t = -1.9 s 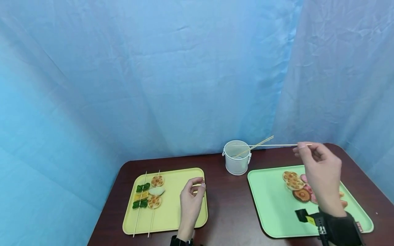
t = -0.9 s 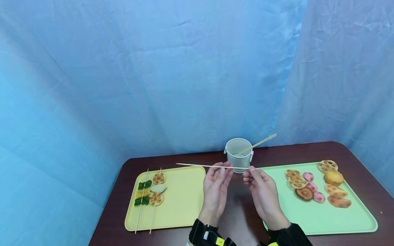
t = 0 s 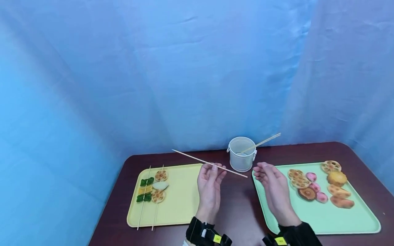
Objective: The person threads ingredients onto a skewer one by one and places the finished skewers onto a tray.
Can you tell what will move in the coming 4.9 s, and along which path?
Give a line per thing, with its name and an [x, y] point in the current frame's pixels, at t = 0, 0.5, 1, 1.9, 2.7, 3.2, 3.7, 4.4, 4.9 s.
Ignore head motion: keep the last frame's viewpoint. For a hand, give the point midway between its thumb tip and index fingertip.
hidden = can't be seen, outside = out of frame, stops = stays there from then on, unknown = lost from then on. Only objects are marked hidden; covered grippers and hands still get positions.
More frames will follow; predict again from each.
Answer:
wooden skewer: [210, 163] [205, 167] [209, 173] [210, 175] [212, 175] [219, 177] [230, 179] [233, 180] [234, 180]
brown mushroom cap: [307, 193] [307, 193] [307, 193] [303, 192] [292, 175] [271, 159] [259, 157] [254, 158] [253, 159]
left hand: [217, 164] [209, 173] [211, 178] [211, 181] [212, 182] [217, 183] [223, 188] [224, 190] [225, 191]
right hand: [261, 164] [292, 162] [301, 175] [306, 192] [290, 172] [271, 156] [262, 153] [257, 155] [256, 155]

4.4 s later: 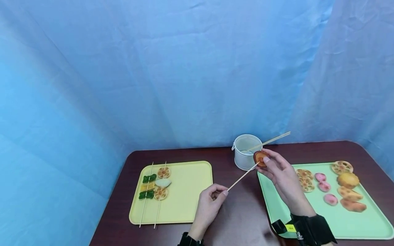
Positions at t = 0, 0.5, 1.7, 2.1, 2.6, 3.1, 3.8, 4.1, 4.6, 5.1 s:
brown mushroom cap: [260, 159] [259, 159] [238, 175] [238, 175] [232, 181] stops
lotus root slice: [307, 184] [307, 184] [307, 184] [307, 184] [307, 184] [307, 184] [307, 184] [307, 184] [305, 185] [303, 175]
right hand: [264, 154] [262, 155] [239, 169] [238, 170] [231, 177] [238, 173] [305, 166] [301, 178] [302, 182] [299, 174]

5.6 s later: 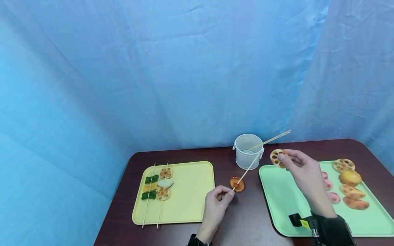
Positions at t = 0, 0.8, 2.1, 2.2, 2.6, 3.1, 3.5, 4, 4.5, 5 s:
wooden skewer: [242, 178] [244, 181] [243, 180] [242, 180] [240, 180] [239, 179] [238, 180] [238, 179] [236, 177] [234, 176]
brown mushroom cap: [237, 184] [239, 187] [237, 185] [237, 185] [236, 184] [235, 183] [234, 184] [235, 184] [233, 183] [230, 181]
lotus root slice: [280, 158] [275, 153] [259, 162] [256, 163] [247, 168] [244, 172] [241, 173] [242, 173] [239, 172] [236, 171]
left hand: [234, 192] [235, 194] [233, 193] [233, 193] [232, 192] [232, 191] [230, 191] [231, 192] [229, 190] [227, 189]
right hand: [282, 154] [278, 149] [262, 155] [259, 158] [250, 164] [247, 168] [244, 169] [250, 164] [269, 158] [298, 163]

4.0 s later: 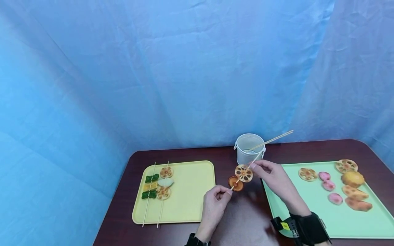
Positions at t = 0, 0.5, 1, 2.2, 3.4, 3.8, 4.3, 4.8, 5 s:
lotus root slice: [308, 174] [308, 174] [308, 174] [306, 176] [281, 151] [276, 151] [273, 150] [270, 151] [268, 152]
right hand: [251, 164] [271, 158] [300, 163] [305, 174] [287, 148] [283, 149] [280, 148] [277, 149] [275, 149]

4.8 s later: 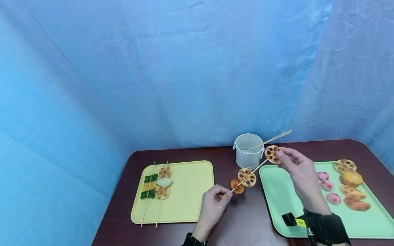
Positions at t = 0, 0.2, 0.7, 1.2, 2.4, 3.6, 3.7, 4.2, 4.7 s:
wooden skewer: [243, 182] [242, 181] [242, 181] [241, 180] [240, 179] [207, 172] [199, 173] [174, 187] [174, 190]
brown mushroom cap: [238, 187] [238, 186] [238, 186] [236, 184] [236, 183] [206, 176] [199, 177] [175, 189] [174, 192]
lotus root slice: [247, 178] [247, 177] [247, 176] [246, 175] [245, 174] [209, 163] [201, 164] [176, 177] [175, 181]
lotus root slice: [273, 154] [271, 156] [266, 159] [257, 162] [254, 164] [213, 151] [203, 152] [177, 166] [177, 170]
left hand: [233, 193] [233, 193] [232, 192] [232, 191] [230, 192] [205, 185] [198, 187] [175, 198] [174, 201]
right hand: [277, 151] [276, 151] [270, 153] [262, 157] [258, 159] [262, 156] stops

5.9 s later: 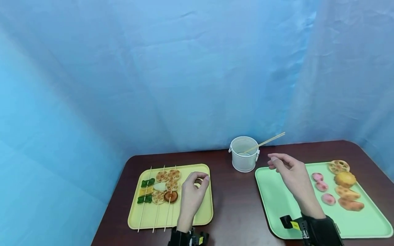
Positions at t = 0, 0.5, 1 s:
right hand: [270, 156] [292, 147] [281, 137]

